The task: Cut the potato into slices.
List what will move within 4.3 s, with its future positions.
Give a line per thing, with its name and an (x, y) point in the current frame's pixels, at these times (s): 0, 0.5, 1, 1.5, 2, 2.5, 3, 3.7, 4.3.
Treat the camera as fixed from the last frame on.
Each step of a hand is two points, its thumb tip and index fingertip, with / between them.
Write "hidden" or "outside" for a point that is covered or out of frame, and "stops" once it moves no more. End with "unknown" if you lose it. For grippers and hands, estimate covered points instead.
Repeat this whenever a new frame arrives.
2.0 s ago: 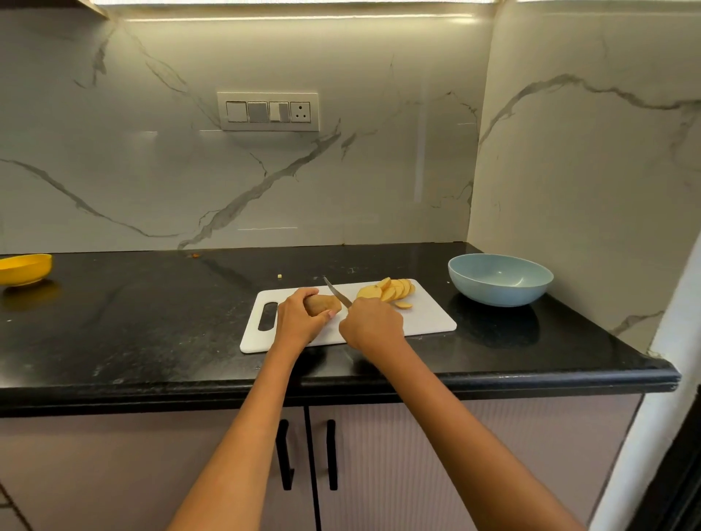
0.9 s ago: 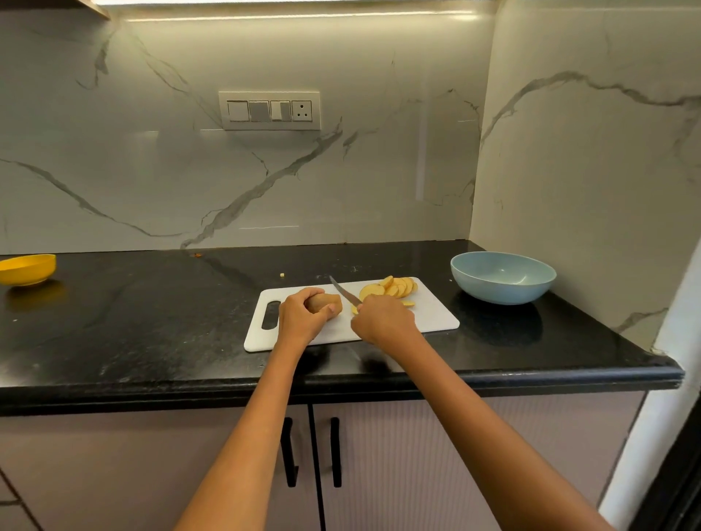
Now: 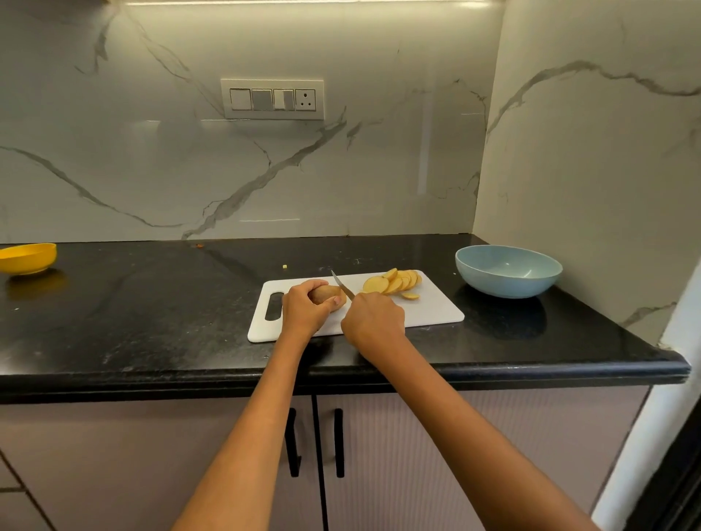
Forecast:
red-handled knife: (352, 297) (350, 294) (366, 310) (354, 295) (351, 296) (377, 302) (350, 294) (356, 320) (349, 295)
right hand: (353, 305)/(357, 302) (351, 305)/(357, 303) (371, 319)/(376, 316) (357, 301)/(361, 299) (351, 306)/(359, 303) (378, 316)/(384, 314) (354, 303)/(360, 298) (357, 331)/(362, 328) (348, 298)/(359, 299)

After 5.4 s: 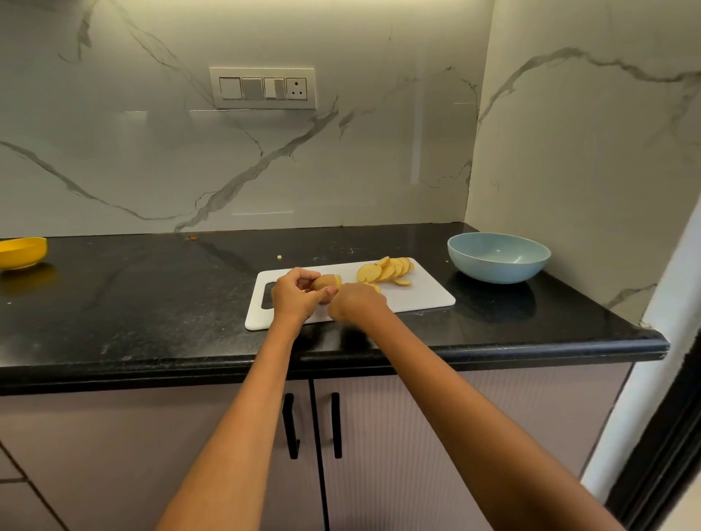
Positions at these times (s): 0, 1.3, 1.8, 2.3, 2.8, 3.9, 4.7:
red-handled knife: hidden (344, 285) (349, 309) (380, 296) (347, 288) (340, 286) (373, 292)
right hand: (335, 303)/(341, 297) (344, 297)/(351, 292) (349, 318)/(356, 314) (381, 308)/(386, 307) (348, 300)/(354, 294) (340, 301)/(346, 296) (372, 306)/(379, 304)

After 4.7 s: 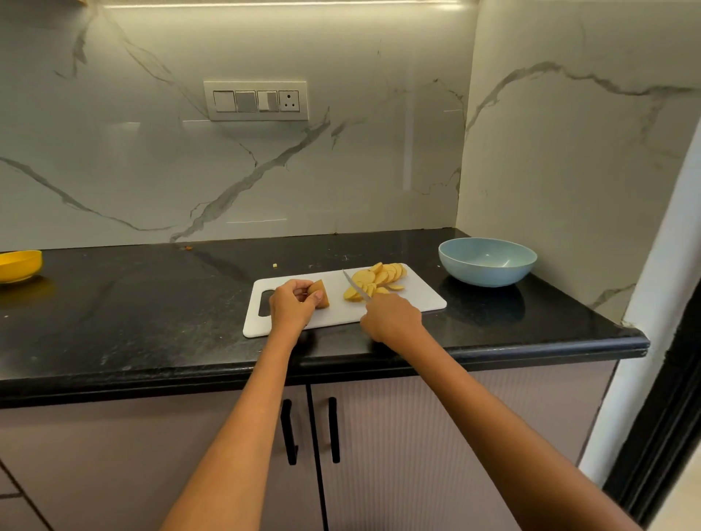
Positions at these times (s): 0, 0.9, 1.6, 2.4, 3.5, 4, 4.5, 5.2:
red-handled knife: (367, 298) (337, 297) (336, 302) (365, 285) (352, 258) (346, 294) (340, 309) (362, 294)
right hand: (366, 311)/(373, 309) (334, 310)/(342, 303) (335, 314)/(341, 308) (368, 295)/(368, 302) (352, 262)/(354, 271) (350, 296)/(350, 302) (338, 319)/(343, 317) (363, 308)/(366, 309)

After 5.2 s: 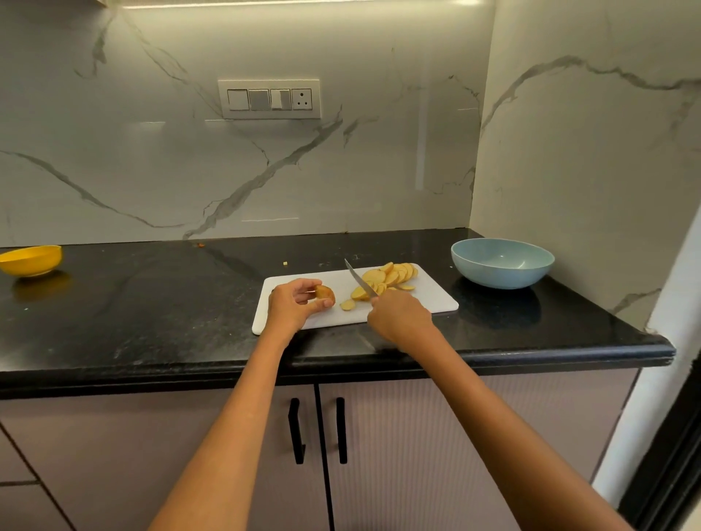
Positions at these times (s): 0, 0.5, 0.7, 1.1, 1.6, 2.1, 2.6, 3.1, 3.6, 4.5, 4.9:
red-handled knife: (372, 293) (348, 302) (347, 302) (351, 316) (349, 300) (335, 298) (362, 297) (346, 301) (342, 302) (334, 311) (371, 289)
right hand: (373, 308)/(375, 309) (346, 311)/(355, 310) (345, 312)/(354, 311) (350, 324)/(358, 326) (349, 308)/(357, 313) (328, 304)/(343, 318) (362, 306)/(371, 302) (345, 310)/(355, 307) (340, 313)/(349, 309) (338, 324)/(348, 329) (377, 304)/(375, 311)

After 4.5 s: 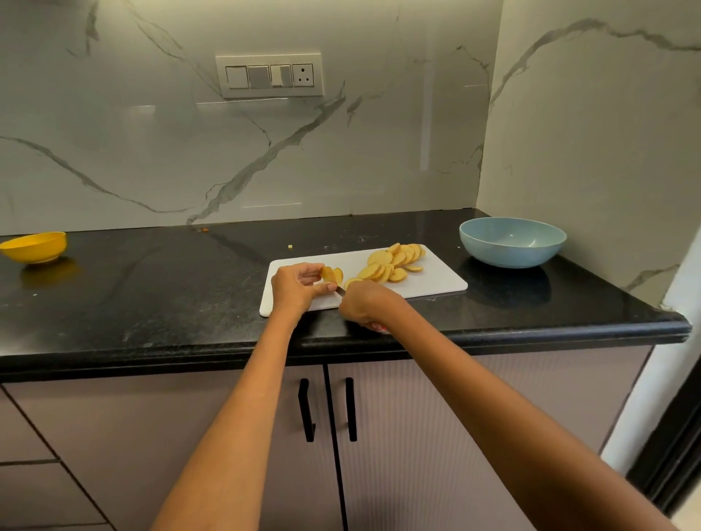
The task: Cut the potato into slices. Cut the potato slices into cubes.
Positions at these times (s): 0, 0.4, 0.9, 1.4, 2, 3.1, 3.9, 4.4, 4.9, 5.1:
red-handled knife: (342, 292) (379, 270) (427, 224) (432, 215) (431, 215) (429, 217) (424, 218) (404, 229) (407, 223) (402, 225)
brown potato: (328, 276) (327, 275) (344, 272) hidden hidden hidden hidden hidden hidden hidden
left hand: (336, 289)/(321, 268) (335, 282)/(322, 263) (359, 280)/(360, 257) (364, 269)/(378, 243) (388, 277)/(374, 250) (371, 255)/(355, 231) (382, 261)/(366, 239) (376, 250)/(367, 234) (382, 250)/(378, 234) (383, 249)/(379, 232)
right hand: (346, 305)/(356, 310) (385, 284)/(383, 291) (428, 227)/(422, 244) (434, 218)/(428, 232) (434, 219)/(427, 233) (431, 220)/(427, 233) (422, 220)/(421, 234) (385, 243)/(405, 243) (394, 240)/(406, 234) (386, 242)/(400, 236)

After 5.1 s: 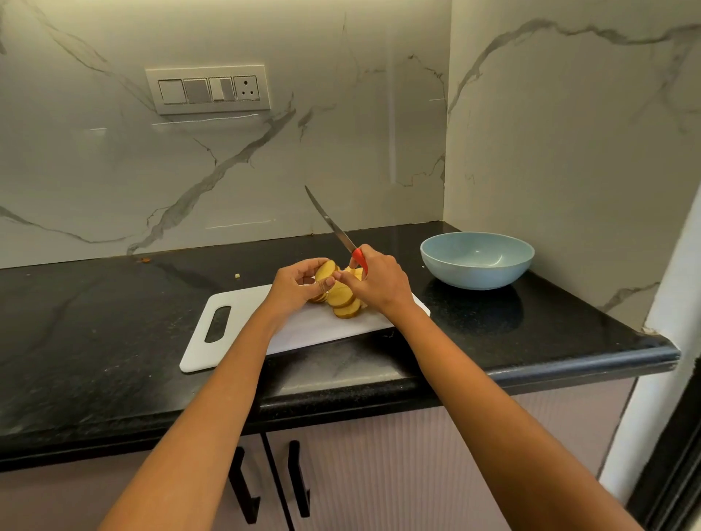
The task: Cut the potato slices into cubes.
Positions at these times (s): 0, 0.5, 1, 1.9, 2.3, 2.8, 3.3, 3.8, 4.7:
red-handled knife: (353, 249) (365, 247) (334, 259) (303, 326) (302, 330) (293, 327) (306, 322) (293, 328) (297, 326)
small stack of potato slices: (325, 272) (317, 265) (278, 322) stops
left hand: (333, 278)/(329, 258) (321, 271)/(316, 250) (287, 326)/(270, 285) (284, 319)/(271, 302) (283, 318)/(268, 305) (283, 319)/(269, 308) (281, 316)/(265, 306) (281, 318)/(267, 307) (278, 319)/(256, 298)
right hand: (336, 269)/(352, 261) (352, 260)/(365, 259) (337, 261)/(338, 269) (307, 334)/(313, 334) (303, 339)/(311, 337) (293, 339)/(302, 332) (308, 335)/(316, 329) (296, 338)/(305, 335) (296, 338)/(307, 332)

